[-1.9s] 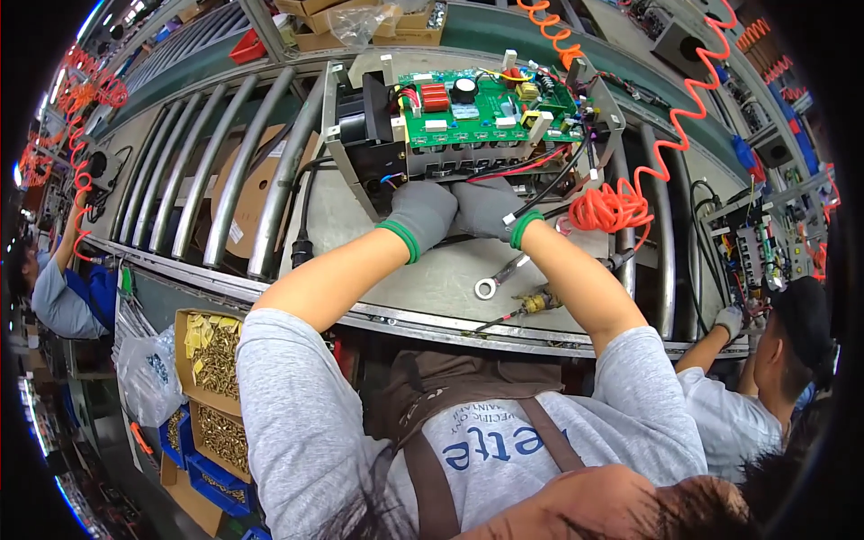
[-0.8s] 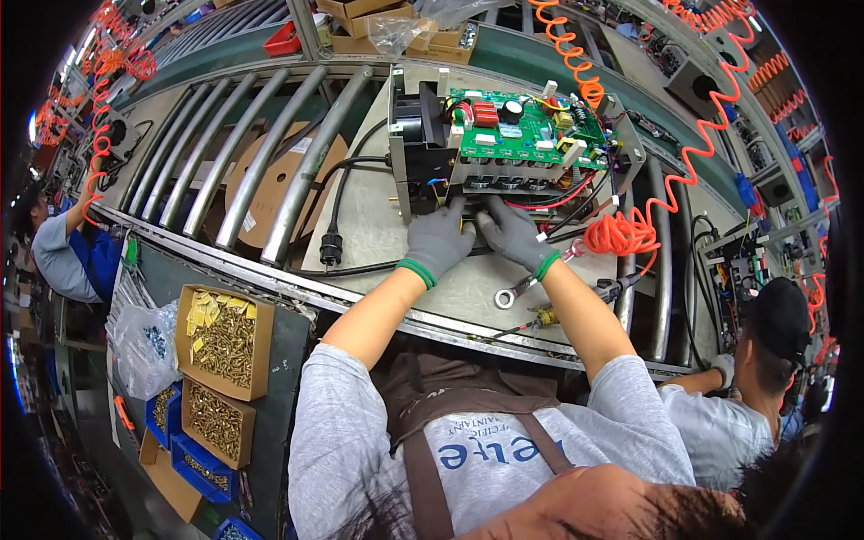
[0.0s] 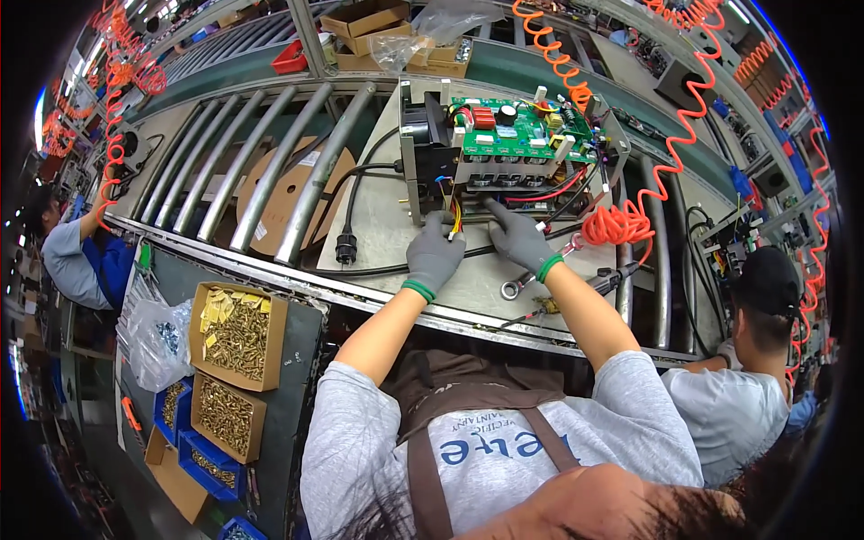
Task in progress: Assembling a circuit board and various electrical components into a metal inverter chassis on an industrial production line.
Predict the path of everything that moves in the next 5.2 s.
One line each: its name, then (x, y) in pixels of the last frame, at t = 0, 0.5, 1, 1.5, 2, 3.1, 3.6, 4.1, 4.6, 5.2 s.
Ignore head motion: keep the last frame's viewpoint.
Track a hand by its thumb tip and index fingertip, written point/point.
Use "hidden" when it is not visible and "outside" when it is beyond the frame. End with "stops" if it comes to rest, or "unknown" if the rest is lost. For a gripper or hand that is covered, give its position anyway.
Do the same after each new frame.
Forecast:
yellow and red wires with white connector: (456, 216) (461, 217) (462, 222) (463, 214) (472, 217) (471, 218) (471, 207) (462, 196) stops
left hand: (461, 233)/(449, 213) (466, 235)/(453, 218) (469, 240)/(451, 220) (471, 231)/(472, 228) (469, 226)/(475, 224) (469, 223)/(476, 225) (477, 214)/(477, 217) (466, 208)/(462, 200) stops
right hand: (495, 226)/(489, 201) (474, 195)/(481, 200) (478, 197)/(473, 203) (479, 240)/(477, 213) (498, 230)/(485, 225) (480, 230)/(478, 234) (491, 221)/(486, 204) (488, 211)/(487, 198) (480, 201)/(481, 194) (485, 204)/(484, 194)

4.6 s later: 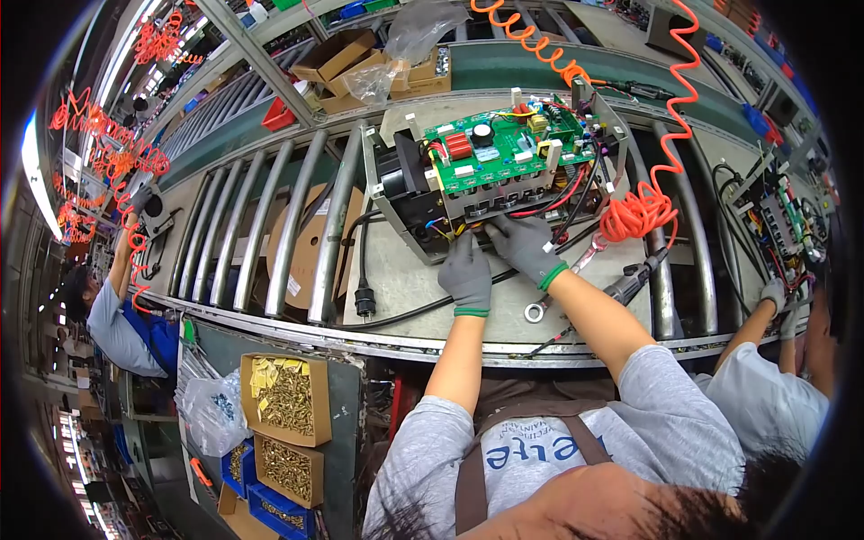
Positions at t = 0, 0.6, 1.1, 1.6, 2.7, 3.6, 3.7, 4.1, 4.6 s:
yellow and red wires with white connector: (463, 228) (467, 231) (446, 240) (464, 238) (469, 237) (473, 236) (472, 235) (468, 229) (466, 233)
left hand: (472, 245)/(467, 231) (475, 242)/(470, 236) (471, 249)/(457, 239) (471, 246)/(464, 246) (477, 252)/(470, 244) (484, 258)/(477, 251) (482, 258)/(475, 249) (484, 268)/(467, 241) (460, 250)/(407, 245)
right hand: (489, 227)/(489, 219) (493, 230)/(491, 219) (482, 238)/(480, 224) (491, 245)/(490, 226) (496, 236)/(495, 224) (511, 248)/(511, 245) (506, 246)/(504, 243) (508, 262)/(502, 238) (606, 176)/(611, 162)

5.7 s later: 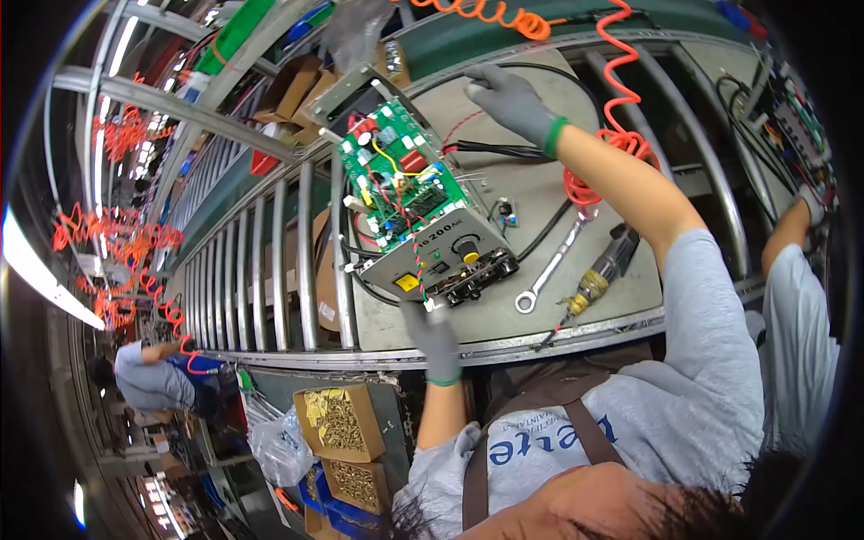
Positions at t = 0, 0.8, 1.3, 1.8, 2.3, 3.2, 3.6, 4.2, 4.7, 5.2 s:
metal inverter chassis with green circuit board: (408, 192) (425, 197) (406, 209) (426, 191) stops
left hand: (424, 297)/(404, 281) (427, 302)/(412, 293) (379, 282)/(365, 269) (381, 397)/(370, 392) (286, 453)/(280, 448) (300, 434)/(294, 437) (411, 395)/(400, 377) (441, 326)/(427, 313) (417, 307)/(410, 299) (419, 298)/(405, 286)
right hand: (468, 89)/(467, 80) (424, 77)/(430, 71) (540, 123)/(528, 103) (488, 290)/(480, 283) (485, 284)/(462, 264) (478, 272)/(466, 245) (487, 316)/(473, 307) (491, 308)/(480, 298) (457, 293)/(451, 283) (459, 300)/(448, 288)

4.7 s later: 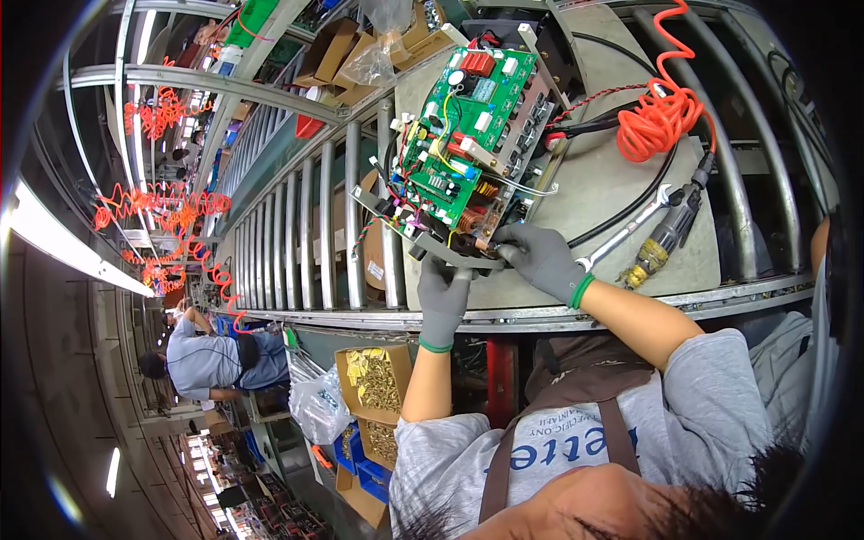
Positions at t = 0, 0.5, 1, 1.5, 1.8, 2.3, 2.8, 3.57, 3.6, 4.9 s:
left hand: (464, 263)/(456, 255) (466, 254)/(451, 241) (464, 251)/(448, 249) (469, 267)/(471, 245) (473, 266)/(477, 245) (476, 267)/(473, 241) (469, 260)/(478, 249) (472, 264)/(480, 249) (474, 266)/(482, 250) (493, 273)/(500, 258)
right hand: (505, 250)/(499, 240) (508, 258)/(497, 245) (504, 250)/(497, 238) (503, 261)/(496, 242) (503, 260)/(495, 243) (505, 261)/(490, 246) (503, 263)/(494, 249) (514, 265)/(496, 257) (516, 267)/(499, 258) (526, 269)/(519, 258)

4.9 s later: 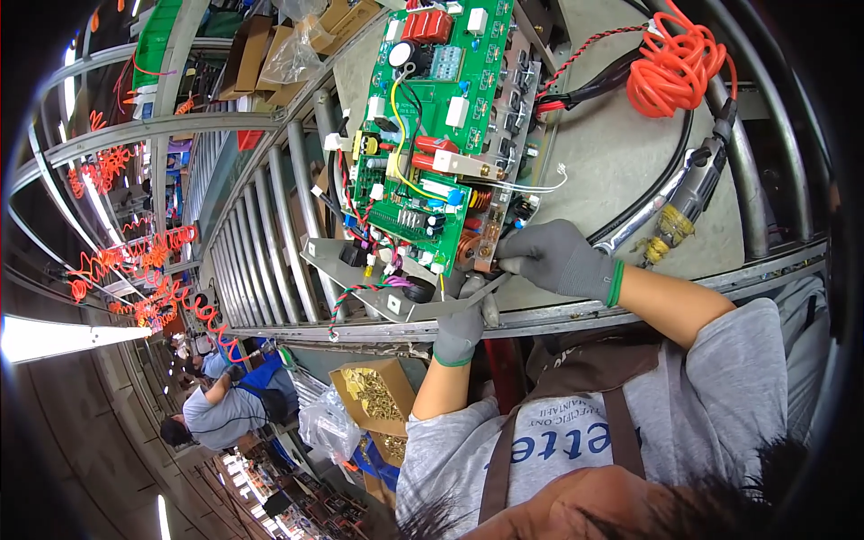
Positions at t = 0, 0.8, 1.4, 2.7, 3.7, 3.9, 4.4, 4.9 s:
metal inverter chassis with green circuit board: (439, 135) (444, 135) (446, 132) (450, 115) (448, 123) (432, 111) (410, 138) (410, 138)
yellow and black pneumatic screwdriver: hidden hidden hidden hidden (678, 212) (671, 214) (666, 243) (649, 304)
left hand: (472, 276)/(478, 256) (474, 270)/(484, 251) (475, 267)/(483, 255) (476, 261)/(487, 248) (497, 246)/(464, 239) (472, 217)/(437, 205) (395, 362)/(382, 364) (395, 385)/(393, 383)
right hand: (510, 264)/(500, 251) (509, 253)/(510, 246) (506, 254)/(510, 246) (496, 254)/(512, 246) (680, 224)/(663, 195) (681, 215)/(661, 183) (694, 235)/(671, 200) (671, 312)/(672, 265)

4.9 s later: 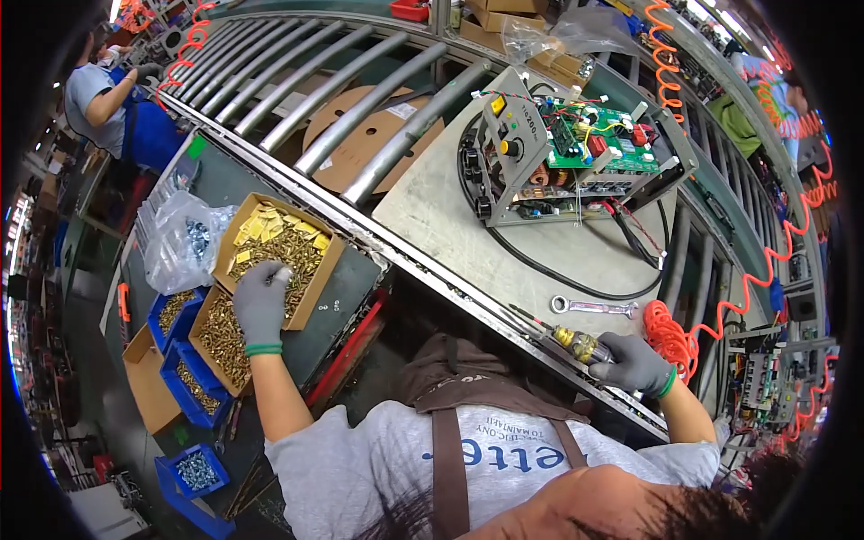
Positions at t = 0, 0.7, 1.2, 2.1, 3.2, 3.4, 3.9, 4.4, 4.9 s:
metal inverter chassis with green circuit board: (581, 155) (566, 153) (607, 197) (576, 162) (576, 162) (576, 162) (576, 162) (548, 156) (538, 155)
yellow and black pneumatic screwdriver: (594, 352) (582, 338) (580, 338) (575, 336) (638, 347) (639, 341) (655, 321) (655, 282) (650, 274)
left hand: (289, 274)/(283, 272) (465, 109)/(464, 113) (522, 165)/(522, 166) (443, 134)/(444, 132) (570, 260)/(572, 251) (576, 253)/(575, 246) (617, 235)/(601, 214) (601, 250)/(588, 209) (596, 250)/(577, 209)
right hand: (594, 372)/(598, 352) (577, 359)/(577, 325) (576, 361)/(576, 331) (572, 355)/(579, 329) (635, 369)/(639, 351) (637, 363)/(640, 346) (652, 339)/(655, 328) (652, 292)/(653, 289) (645, 289)/(647, 280)

